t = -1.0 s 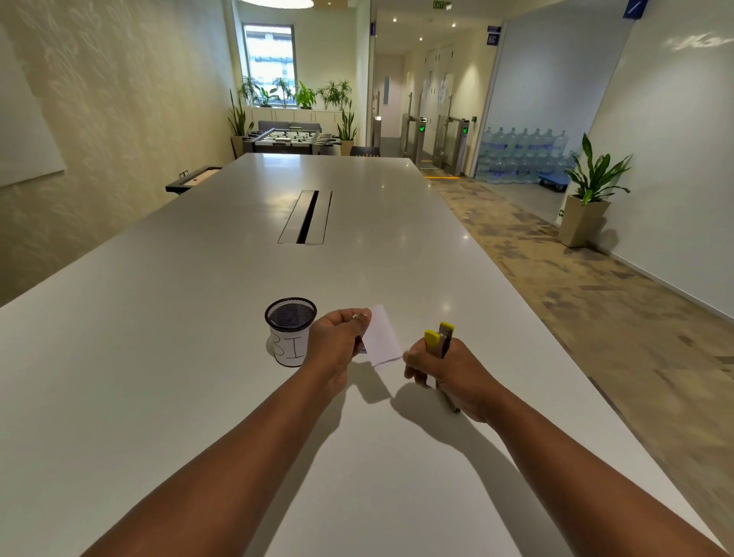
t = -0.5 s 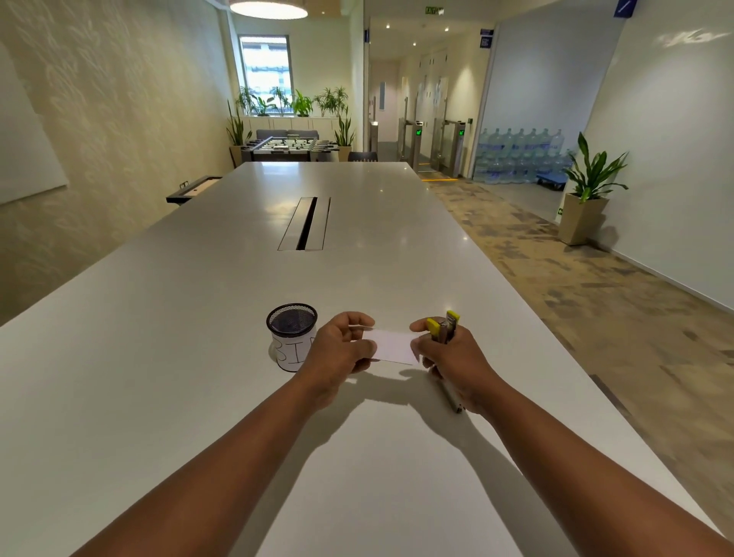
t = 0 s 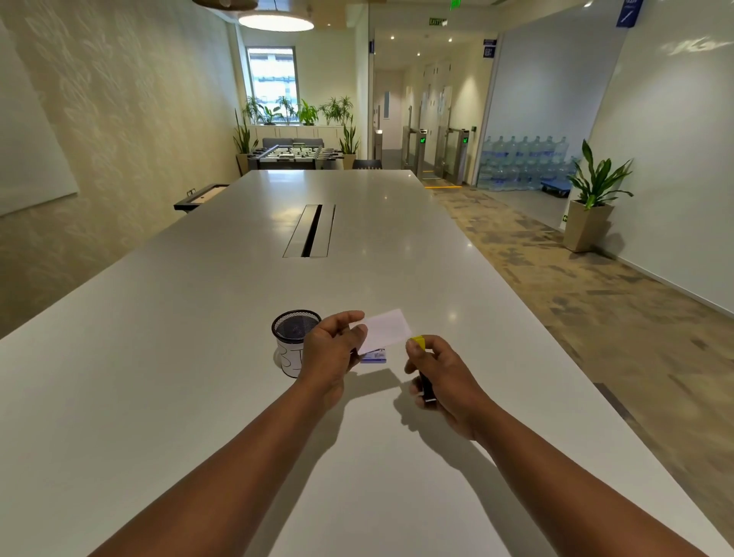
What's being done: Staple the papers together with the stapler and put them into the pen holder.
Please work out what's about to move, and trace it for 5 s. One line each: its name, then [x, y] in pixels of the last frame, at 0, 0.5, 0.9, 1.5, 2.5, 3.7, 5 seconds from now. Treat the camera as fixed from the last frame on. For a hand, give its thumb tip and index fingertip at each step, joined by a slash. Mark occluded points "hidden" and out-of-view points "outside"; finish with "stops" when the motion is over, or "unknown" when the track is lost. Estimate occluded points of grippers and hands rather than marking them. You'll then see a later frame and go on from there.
small white papers: [383, 331] [392, 343] [391, 344] [372, 337] [370, 336] [391, 311] [391, 322]
yellow and black stapler: [424, 370] [401, 376] [400, 375] [405, 382] [395, 399] stops
left hand: [365, 330]/[362, 315] [375, 344]/[373, 333] [377, 345]/[376, 335] [355, 338]/[353, 327] [353, 340]/[351, 327] [380, 313]/[379, 287] [386, 322]/[378, 319]
right hand: [406, 341]/[405, 350] [385, 354]/[384, 350] [387, 349]/[387, 350] [388, 368]/[391, 369] [386, 361]/[402, 322] [414, 318]/[423, 300] [407, 321]/[403, 310]

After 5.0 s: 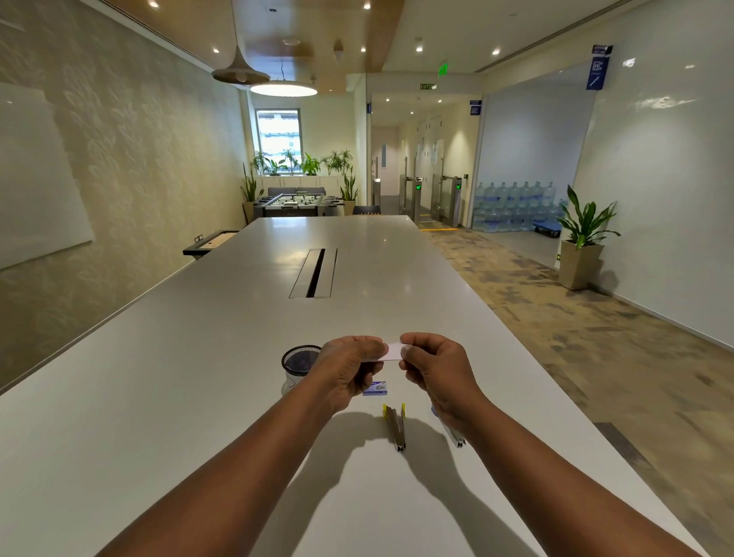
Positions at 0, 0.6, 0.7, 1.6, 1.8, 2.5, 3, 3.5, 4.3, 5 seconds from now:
small white papers: [390, 351] [386, 353] [385, 353] [390, 347] [387, 350] [383, 348] [381, 351] [383, 353] [362, 351] [306, 361]
left hand: [385, 351]/[378, 349] [381, 344]/[376, 348] [378, 342]/[375, 348] [386, 351]/[376, 345] [380, 345]/[374, 347] [379, 341]/[375, 347] [379, 343]/[374, 346] [379, 347]/[373, 349] [325, 400]/[328, 389] [282, 428]/[284, 421]
right hand: [404, 351]/[400, 341] [402, 352]/[398, 341] [402, 351]/[398, 341] [399, 347]/[396, 337] [398, 348]/[395, 338] [399, 347]/[395, 337] [396, 350]/[394, 339] [395, 354]/[394, 342] [383, 351]/[377, 342] [319, 351]/[309, 353]

